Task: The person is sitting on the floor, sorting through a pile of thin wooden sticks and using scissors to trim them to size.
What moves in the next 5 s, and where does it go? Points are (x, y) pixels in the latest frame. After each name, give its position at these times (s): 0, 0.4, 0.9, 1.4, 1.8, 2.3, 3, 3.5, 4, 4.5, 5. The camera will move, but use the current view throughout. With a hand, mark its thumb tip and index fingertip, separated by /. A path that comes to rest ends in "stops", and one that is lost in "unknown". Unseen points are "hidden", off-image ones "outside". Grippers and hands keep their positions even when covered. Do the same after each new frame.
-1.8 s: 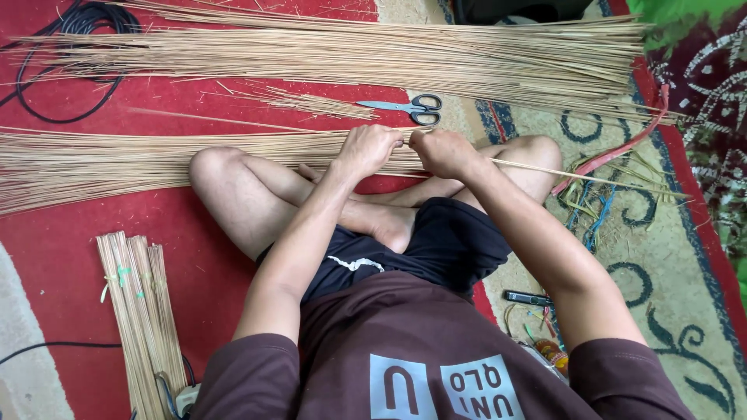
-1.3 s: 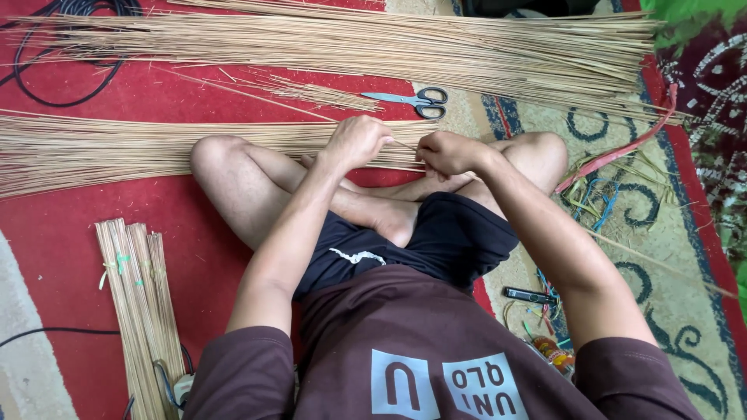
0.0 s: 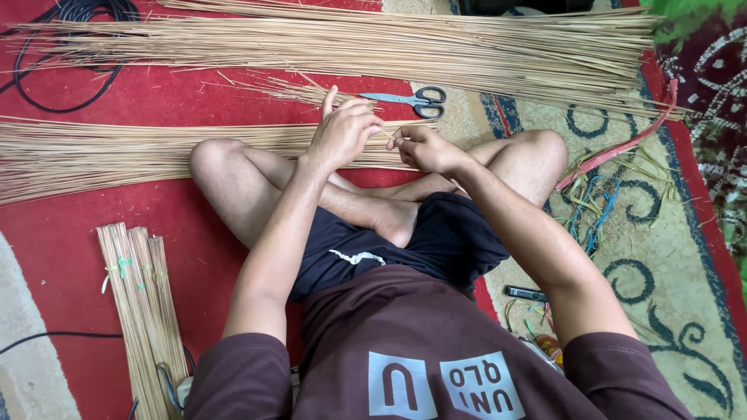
single long thin wooden stick: (427, 157) (439, 163) (445, 180) (446, 189) (444, 190) (448, 197) (438, 212) (437, 216) (437, 218) stops
black-handled scissors: (412, 100) (412, 100) (412, 100) (412, 100) (412, 100) (412, 100) (421, 86) (408, 74) (396, 86) (392, 90) (392, 91)
left hand: (377, 130)/(378, 127) (355, 109)/(329, 90) (351, 111)/(354, 100) (330, 103)/(331, 92) (321, 98)/(328, 87) (322, 106)/(326, 94) (332, 121)/(332, 108) (339, 116)/(339, 106) (345, 114)/(346, 105) stops
right hand: (399, 140)/(390, 147) (404, 130)/(398, 137) (391, 133)/(385, 144) (387, 138)/(379, 147) (381, 142)/(376, 150) (389, 124)/(384, 137) (448, 97)/(448, 84) (407, 100)/(424, 86) (394, 106)/(422, 94) (390, 109)/(420, 96) (393, 112)/(416, 98)

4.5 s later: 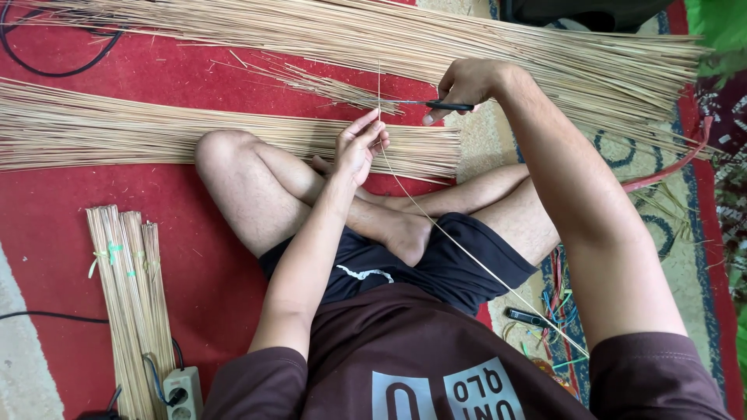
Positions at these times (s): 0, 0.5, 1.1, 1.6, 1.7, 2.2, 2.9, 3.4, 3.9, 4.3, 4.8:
single long thin wooden stick: (456, 244) (456, 243) (456, 245) (452, 246) (451, 249) (460, 256) (457, 255) (461, 251) (494, 210) (523, 183) (447, 151)
black-handled scissors: (427, 104) (427, 105) (426, 108) (418, 116) (418, 119) (417, 125) (443, 105) (438, 105) (457, 137) stops
left hand: (376, 125)/(376, 110) (376, 126)/(378, 110) (376, 129)/(378, 113) (371, 136)/(374, 120) (373, 135)/(372, 122) (371, 137)/(371, 125) (362, 131)/(362, 125) (352, 110)/(350, 105) (301, 89)/(299, 83) (396, 137)/(406, 122) (332, 141)/(341, 131)
right hand: (425, 125)/(455, 114) (428, 129)/(451, 115) (427, 131)/(453, 119) (422, 139)/(452, 127) (425, 141)/(451, 128) (418, 145)/(441, 139) (455, 121)/(464, 111) (435, 114)/(436, 121) (434, 160)/(435, 171) (412, 144)/(408, 153) (466, 163)/(458, 168)

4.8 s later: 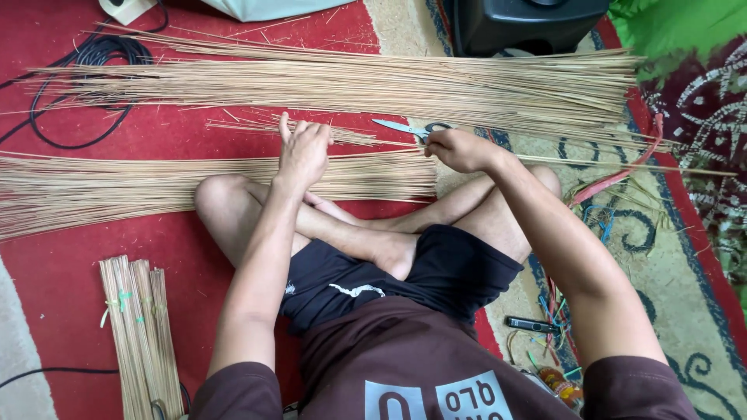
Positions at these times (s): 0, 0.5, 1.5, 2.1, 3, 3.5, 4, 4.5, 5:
single long thin wooden stick: (418, 145) (360, 142) (275, 147) (243, 150) hidden hidden hidden hidden hidden
left hand: (318, 153)/(324, 142) (347, 145)/(348, 142) (363, 148)/(367, 147) (341, 160)/(343, 158) (340, 171)/(338, 169) (346, 173)/(342, 159) (345, 172)/(340, 159) (346, 173)/(340, 159) (358, 210)/(353, 156)
right hand: (433, 149)/(428, 156) (427, 151)/(425, 154) (403, 147)/(407, 150) (426, 152)/(426, 155) (426, 162)/(427, 158) (435, 156)/(438, 149) (443, 151)/(443, 148) (438, 157)/(429, 152) (400, 187)/(414, 142)

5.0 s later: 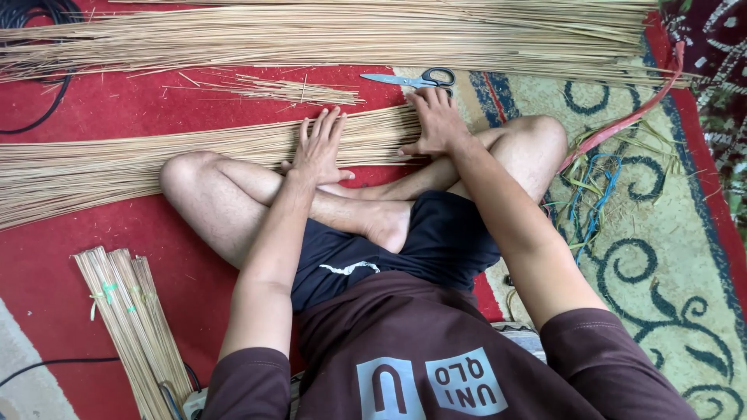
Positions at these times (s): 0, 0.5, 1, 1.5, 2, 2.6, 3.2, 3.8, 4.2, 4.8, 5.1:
left hand: (351, 177)/(342, 116) (347, 169)/(343, 114) (350, 170)/(346, 114) (350, 171)/(347, 118) (351, 171)/(347, 118) (352, 170)/(347, 118) (351, 170)/(346, 118) (352, 170)/(346, 117) (363, 170)/(360, 114) (386, 159)/(387, 100) (374, 147)/(378, 121)
right hand: (395, 151)/(409, 96) (442, 90)/(442, 87) (438, 92)/(439, 88) (440, 88)/(440, 89) (437, 89)/(437, 91) (438, 98)/(442, 102) (436, 101)/(439, 101) (441, 100)/(441, 99) (438, 103)/(440, 100) (449, 99)/(446, 89) (425, 117)/(423, 95)

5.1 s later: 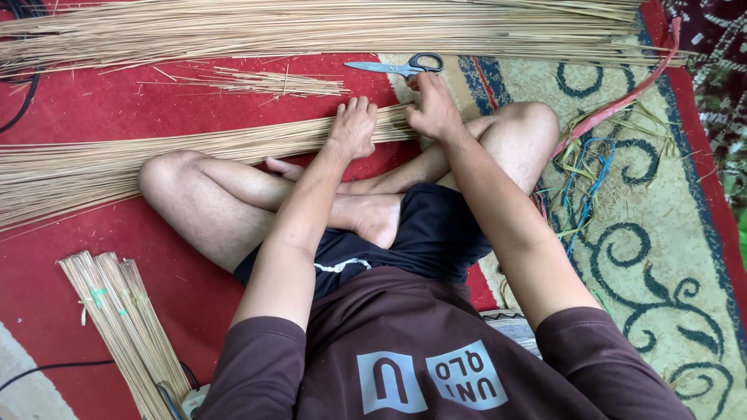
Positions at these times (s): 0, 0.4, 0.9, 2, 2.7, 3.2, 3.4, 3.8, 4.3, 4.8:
left hand: (363, 141)/(366, 114) (364, 146)/(371, 118) (365, 147)/(372, 118) (332, 152)/(322, 128) (352, 155)/(341, 116) (361, 157)/(338, 104) (363, 160)/(341, 101) stops
right hand: (414, 110)/(412, 87) (395, 147)/(397, 116) (402, 139)/(394, 117) (400, 146)/(397, 117) (398, 92)/(413, 90) (417, 74)/(412, 105) (412, 76)/(407, 101) (424, 76)/(417, 98) (423, 76)/(414, 92) (414, 98)/(405, 95)

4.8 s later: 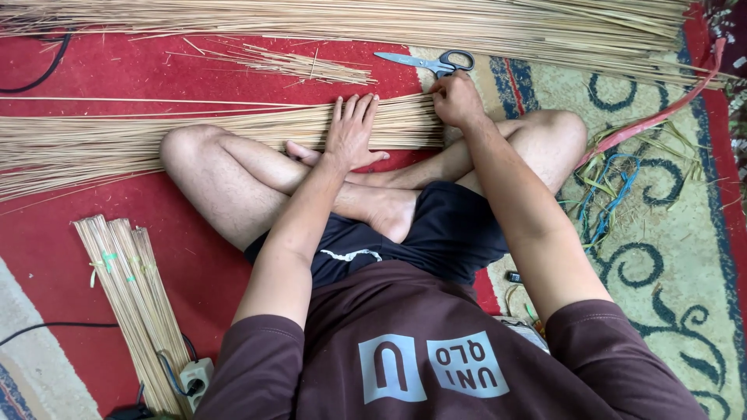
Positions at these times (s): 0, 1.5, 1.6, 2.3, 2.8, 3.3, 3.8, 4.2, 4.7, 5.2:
left hand: (387, 155)/(373, 94) (329, 120)/(305, 104) (329, 144)/(303, 105) (318, 151)/(301, 113) (336, 155)/(324, 111) (369, 149)/(367, 108) (357, 105)/(339, 80) (348, 104)/(324, 80) (346, 102)/(319, 79) (332, 76)/(320, 92)
right hand: (441, 98)/(432, 94) (396, 140)/(413, 92) (401, 160)/(409, 89) (414, 143)/(420, 108) (416, 142)/(421, 110) (412, 147)/(419, 111) (396, 132)/(415, 94) (397, 131)/(415, 94) (397, 133)/(415, 95) (404, 113)/(423, 84)

